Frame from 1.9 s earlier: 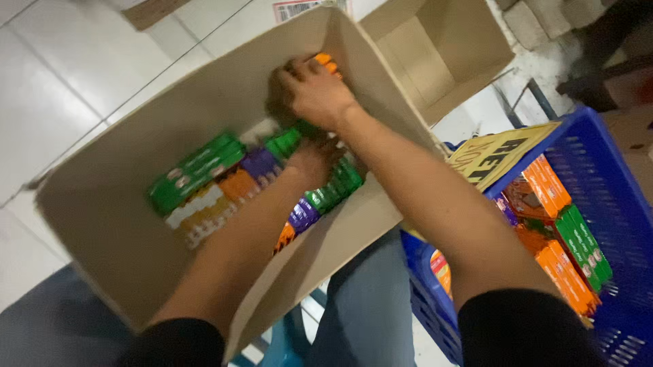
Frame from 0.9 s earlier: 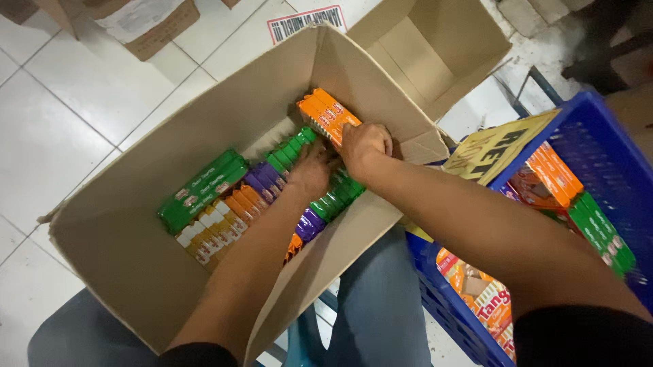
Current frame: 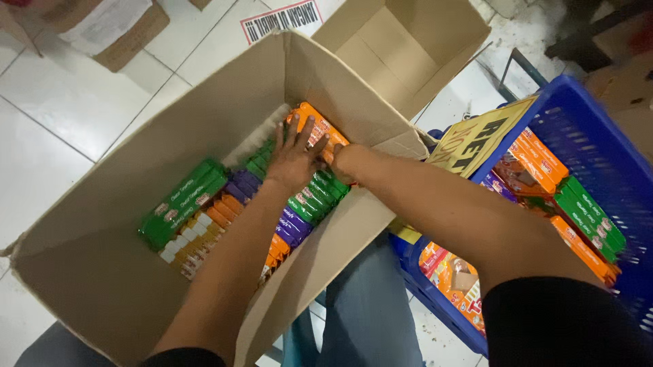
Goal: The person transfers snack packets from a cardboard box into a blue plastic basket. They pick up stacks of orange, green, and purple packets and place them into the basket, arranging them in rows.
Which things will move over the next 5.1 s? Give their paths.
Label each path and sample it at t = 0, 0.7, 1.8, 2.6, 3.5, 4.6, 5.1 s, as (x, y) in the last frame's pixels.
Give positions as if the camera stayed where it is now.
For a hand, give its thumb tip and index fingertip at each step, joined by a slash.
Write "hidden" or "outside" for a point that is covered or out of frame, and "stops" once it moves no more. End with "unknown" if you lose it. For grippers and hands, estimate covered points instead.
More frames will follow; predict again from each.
large cardboard box: (219, 204) (219, 204) (219, 204) (219, 204) (219, 204) (243, 217) (238, 218)
stack of orange wafer packets: (321, 135) (323, 139) (326, 141) (330, 135) (248, 95) (255, 123) (251, 132)
left hand: (324, 166)/(327, 137) (341, 170)/(341, 147) (297, 136)/(299, 108) (294, 111)/(297, 111) (247, 114)/(250, 117) (40, 244)/(36, 222) (38, 242)/(38, 221)
right hand: (340, 161)/(343, 155) (366, 165)/(347, 160) (375, 151)/(359, 154) (370, 151)/(354, 149) (241, 133)/(266, 103) (234, 151)/(208, 136) (238, 156)/(212, 147)

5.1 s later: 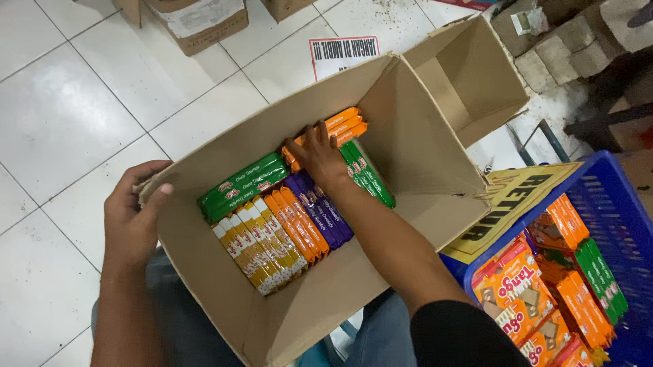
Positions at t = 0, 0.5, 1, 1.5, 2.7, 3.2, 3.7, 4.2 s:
large cardboard box: (311, 209) (316, 206) (314, 210) (313, 202) (404, 239) stops
stack of orange wafer packets: (586, 308) (586, 308) (586, 308) (586, 308) (586, 308) (575, 296) (650, 311) (577, 287)
left hand: (168, 187)/(168, 169) (173, 186)/(170, 167) (172, 180)/(170, 161) (163, 172)/(161, 153) (527, 340)/(495, 318) (519, 335)/(496, 313) (527, 333)/(511, 312) (226, 298)/(228, 295)
right hand: (310, 155)/(292, 142) (291, 191)/(295, 151) (293, 191)/(296, 153) (360, 301)/(352, 257) outside/(534, 355) (547, 302)/(575, 284) (637, 338)/outside (617, 293)/(627, 211)

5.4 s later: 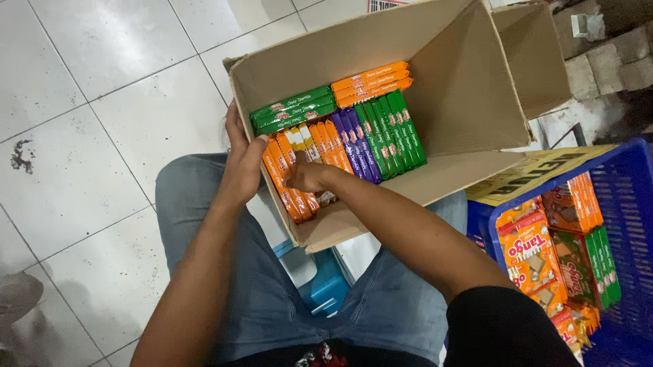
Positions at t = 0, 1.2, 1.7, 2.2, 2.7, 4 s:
stack of orange wafer packets: (580, 202) (580, 202) (580, 202) (588, 199) (578, 195) (342, 134)
left hand: (265, 132)/(235, 96) (503, 265)/(533, 238) (523, 270)/(504, 263) (516, 272)/(506, 263) (522, 272)/(510, 261) (333, 154)/(368, 121)
right hand: (286, 184)/(299, 161) (510, 303)/(527, 284) (546, 286)/(565, 271) (562, 214)/(592, 200) (554, 205)/(590, 197) (438, 117)/(435, 100)

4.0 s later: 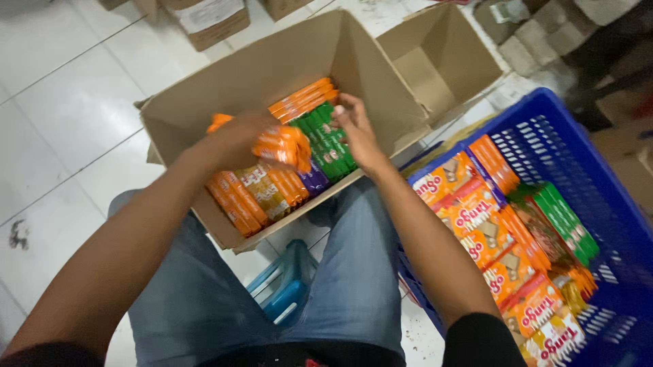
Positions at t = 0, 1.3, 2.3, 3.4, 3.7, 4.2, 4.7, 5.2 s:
large cardboard box: (286, 133) (290, 126) (285, 128) (320, 130) stops
stack of orange wafer packets: (261, 142) (264, 181) (261, 186) (266, 179) stops
stack of green wafer packets: (562, 222) (562, 222) (562, 222) (562, 222) (561, 219) (554, 215) (562, 140) (319, 81)
left hand: (259, 161)/(283, 126) (287, 181)/(282, 178) (269, 159)/(258, 144) (461, 225)/(467, 216) (455, 227)/(446, 216) (455, 225)/(448, 215) (449, 222)/(459, 200) (338, 118)/(411, 79)
right hand: (338, 108)/(343, 97) (333, 117)/(329, 108) (349, 141)/(345, 138) (537, 214)/(560, 199) (559, 240)/(589, 226) (543, 236)/(583, 227) (551, 189)/(619, 150) (334, 128)/(393, 72)

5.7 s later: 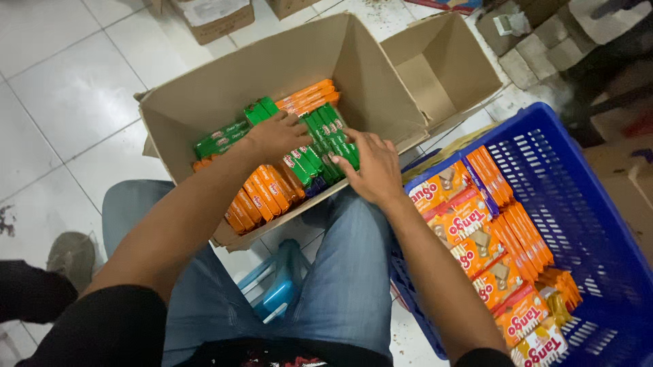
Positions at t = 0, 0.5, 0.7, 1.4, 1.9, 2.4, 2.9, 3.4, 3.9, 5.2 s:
large cardboard box: (284, 131) (285, 127) (284, 126) (285, 128) (279, 127) (263, 123) stops
stack of green wafer packets: (285, 141) (277, 164) (277, 164) (281, 170) (280, 170) (288, 166) stops
stack of orange wafer packets: (439, 188) (439, 188) (439, 188) (439, 188) (439, 188) (439, 188) (439, 188) (432, 187) (441, 187) (460, 158)
left hand: (280, 155)/(304, 142) (297, 175)/(304, 173) (296, 171)/(300, 174) (302, 163)/(292, 158) (303, 168)/(296, 167) (421, 187)/(422, 175) (443, 222)/(455, 195) (439, 218)/(458, 183) (448, 220)/(462, 173) (410, 198)/(463, 100)
right hand: (335, 161)/(343, 130) (336, 156)/(342, 135) (335, 155)/(340, 136) (342, 154)/(340, 144) (341, 155)/(338, 147) (400, 241)/(407, 221) (458, 182)/(480, 168) (443, 183)/(449, 175) (455, 181)/(462, 163) (425, 185)/(483, 133)

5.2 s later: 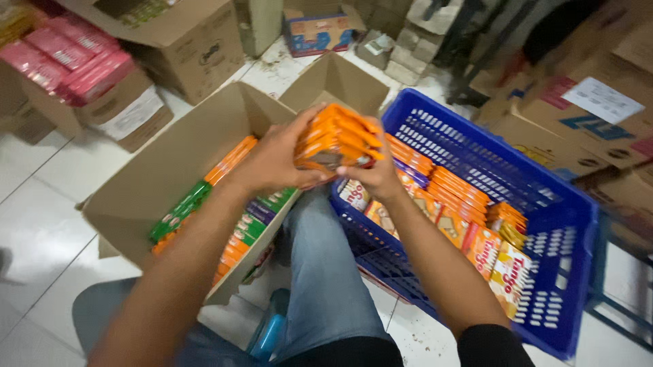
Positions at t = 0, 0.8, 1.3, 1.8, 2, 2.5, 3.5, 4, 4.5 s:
stack of orange wafer packets: (338, 140) (244, 190) (252, 201) (254, 203) (254, 203) (251, 196) stops
left hand: (325, 183)/(324, 104) (243, 203)/(267, 195) (276, 196)/(273, 197) (244, 183)/(238, 180) (243, 185)/(237, 181) (248, 172)/(237, 166) (359, 206)/(359, 194) (362, 202)/(359, 190) (362, 206)/(360, 186)
right hand: (334, 172)/(354, 120) (293, 173)/(295, 144) (294, 173)/(296, 147) (293, 172)/(294, 149) (293, 171)/(294, 149) (295, 170)/(295, 151) (393, 194)/(407, 181) (390, 188)/(415, 156) (389, 194)/(418, 172)

